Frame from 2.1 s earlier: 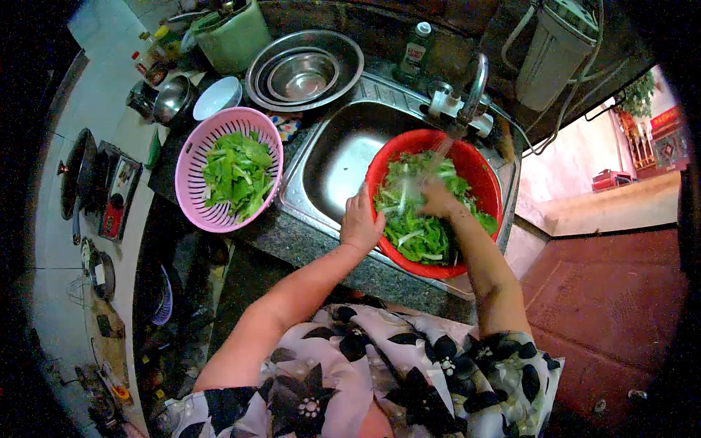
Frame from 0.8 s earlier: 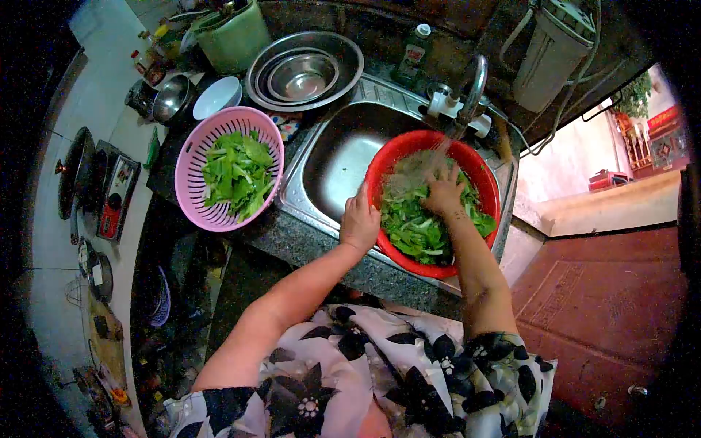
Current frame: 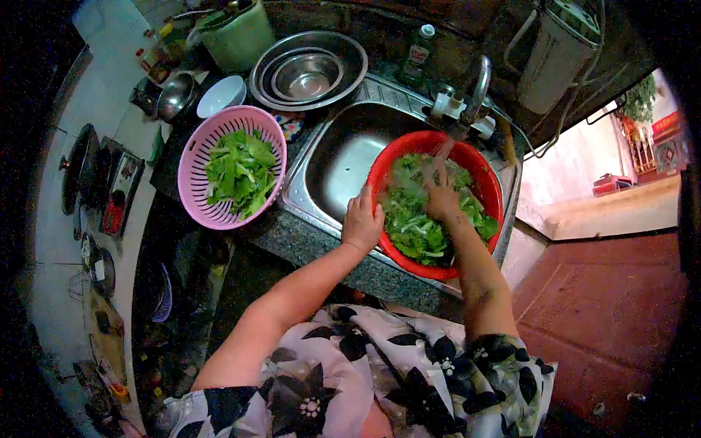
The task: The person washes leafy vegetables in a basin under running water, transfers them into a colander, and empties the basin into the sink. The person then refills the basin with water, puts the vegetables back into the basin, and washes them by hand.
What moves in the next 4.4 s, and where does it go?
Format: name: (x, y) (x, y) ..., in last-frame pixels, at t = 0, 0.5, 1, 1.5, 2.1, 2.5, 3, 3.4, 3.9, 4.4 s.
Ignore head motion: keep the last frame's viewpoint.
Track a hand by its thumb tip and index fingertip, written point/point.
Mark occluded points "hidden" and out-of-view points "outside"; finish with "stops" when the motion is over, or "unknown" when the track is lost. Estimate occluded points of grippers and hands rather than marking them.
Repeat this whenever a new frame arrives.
pile of leafy greens: (429, 210) (433, 210) (427, 223) (370, 225) (370, 225) (419, 216) (430, 212) stops
handful of leafy greens: hidden hidden (434, 177) (420, 137) (238, 166) stops
pale vegetable stalk: hidden hidden hidden hidden hidden (279, 159) (279, 159) (279, 159) (278, 148) (223, 129)
left hand: (380, 209)/(368, 185) (380, 208)/(368, 184) (380, 209)/(368, 184) (381, 210)/(368, 185) (379, 211)/(369, 187) (380, 209)/(366, 181) (380, 210)/(369, 186) (375, 217)/(379, 202) (277, 159)/(275, 158) (223, 140)/(229, 139)
right hand: (418, 210)/(416, 177) (403, 195)/(416, 164) (444, 211)/(432, 191) (437, 188)/(431, 163) (246, 149)/(225, 134) (413, 188)/(414, 182) (425, 227)/(420, 201) (427, 212)/(429, 193) (427, 213)/(431, 198) (426, 216)/(428, 200)

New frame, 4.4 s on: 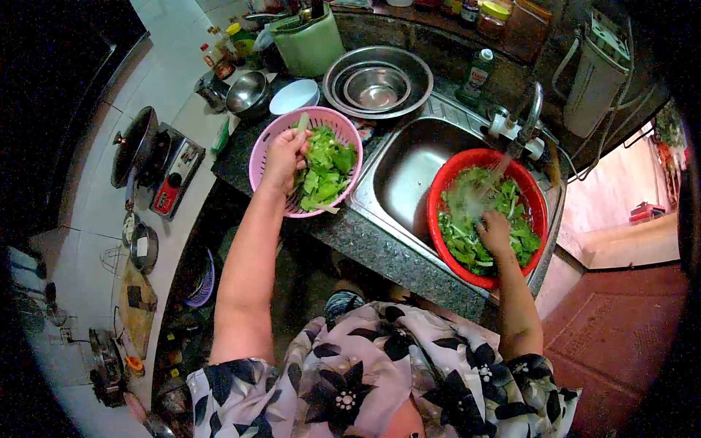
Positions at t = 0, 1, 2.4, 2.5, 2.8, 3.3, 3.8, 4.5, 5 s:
pale vegetable stalk: (302, 125) (320, 143) stops
left hand: (304, 134)/(310, 134) (311, 181)/(311, 172) (439, 222)/(440, 205) stops
right hand: (478, 229)/(481, 214) (479, 228)/(483, 215) (485, 218)/(484, 199) (491, 215)/(489, 196) (514, 197)/(516, 178) (478, 234)/(476, 208) (467, 227)/(467, 203) (492, 200)/(495, 168) (479, 192)/(474, 184)

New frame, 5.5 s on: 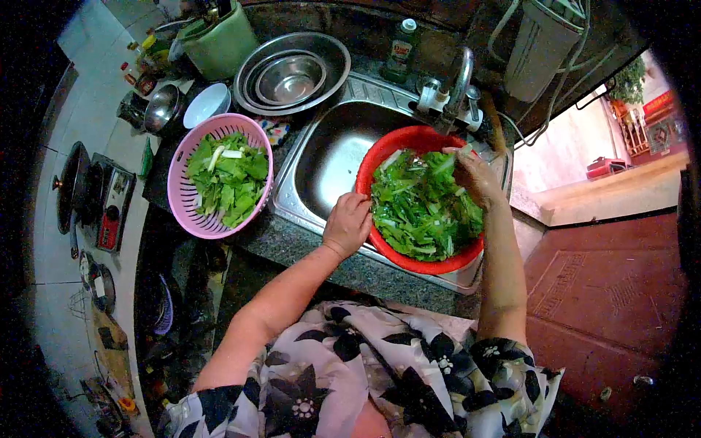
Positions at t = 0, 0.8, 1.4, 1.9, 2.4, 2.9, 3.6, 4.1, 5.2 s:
pile of leafy greens: (425, 204) (429, 210) (419, 204) (439, 192) (425, 202) (424, 202) (426, 210) (419, 215) (421, 193)
handful of leafy greens: hidden hidden hidden hidden hidden hidden hidden (444, 165) (198, 139)
left hand: (370, 217)/(370, 203) (421, 186)/(419, 187) (399, 170)/(385, 169) (409, 159)/(425, 143) (380, 193)/(389, 183) (388, 218)/(394, 207) (362, 209)/(358, 192) (360, 207)/(357, 195) (365, 212)/(365, 198)
right hand: (456, 155)/(443, 155) (439, 169)/(430, 166) (412, 184)/(426, 168) (464, 188)/(464, 167) (440, 178)/(451, 152) (426, 221)/(421, 198) (387, 207)/(396, 176) (445, 178)/(449, 149) (217, 155)/(206, 106)

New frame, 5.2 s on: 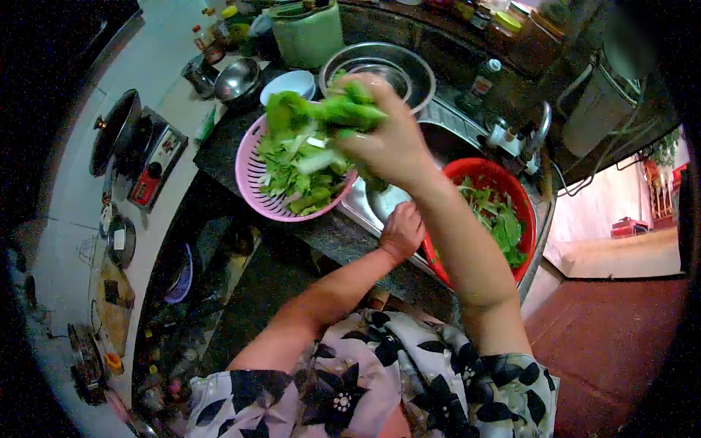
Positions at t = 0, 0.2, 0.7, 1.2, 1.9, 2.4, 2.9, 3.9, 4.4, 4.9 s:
pile of leafy greens: (491, 221) (491, 221) (466, 229) (474, 230) (473, 234) (475, 235) (483, 229) stops
handful of leafy greens: (324, 116) (279, 156) (302, 162) stops
left hand: (427, 228)/(429, 215) (429, 228)/(430, 207) (424, 224)/(423, 211) (405, 189)/(414, 171) (374, 154)/(371, 127) (424, 229)/(427, 208) (425, 221)/(421, 211) (422, 221)/(419, 215) (462, 229)/(466, 220) (482, 217)/(477, 216)
right hand: (339, 138)/(342, 88) (304, 166)/(289, 127) (495, 187)/(492, 185) (454, 233)/(457, 205) (469, 221)/(487, 204) (481, 248)/(473, 229) (457, 247)/(455, 243) (527, 214)/(518, 209) (473, 237)/(469, 229) (500, 213)/(495, 209)

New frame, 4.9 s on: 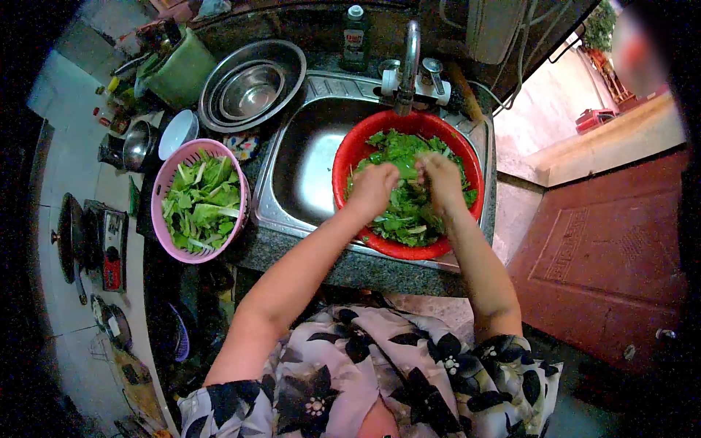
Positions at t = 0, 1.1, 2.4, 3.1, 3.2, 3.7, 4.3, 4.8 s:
pile of leafy greens: (410, 186) (408, 191) (333, 183) stops
handful of leafy greens: hidden hidden (367, 104) (202, 202) (198, 204) (201, 209) (202, 201) (202, 201)
left hand: (396, 175)/(393, 175) (332, 199)/(327, 192) (329, 204)/(329, 200) (334, 207)/(332, 195) (333, 208)/(333, 204) (339, 211)/(331, 187) (334, 208)/(336, 203) (329, 211)/(330, 206)
right hand: (419, 162)/(413, 159) (383, 175)/(382, 155) (359, 140)/(337, 98) (193, 201)/(175, 199) (181, 197)/(165, 201) (176, 216)/(181, 201) (169, 190)/(164, 180) (172, 197)/(159, 191)

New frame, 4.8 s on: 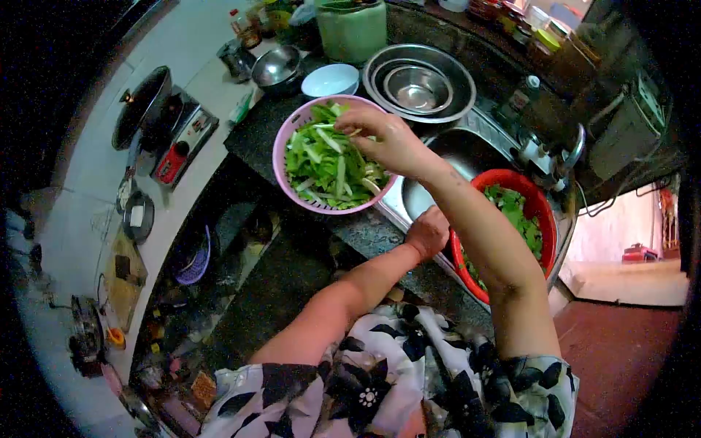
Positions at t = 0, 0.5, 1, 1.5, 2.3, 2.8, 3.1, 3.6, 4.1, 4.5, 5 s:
pile of leafy greens: (513, 221) (504, 236) (518, 242) (505, 238) (507, 239) (506, 239) (503, 239) (502, 237) (500, 235) (507, 238) (499, 234)
right hand: (352, 136)/(339, 121) (488, 283)/(492, 254) (536, 245)/(544, 216) (498, 264)/(501, 240) (489, 224)/(490, 224) (487, 227)/(489, 230) (523, 236)/(520, 230) (508, 256)/(512, 237) (484, 268)/(501, 243) (537, 251)/(538, 227) (505, 255)/(517, 230)

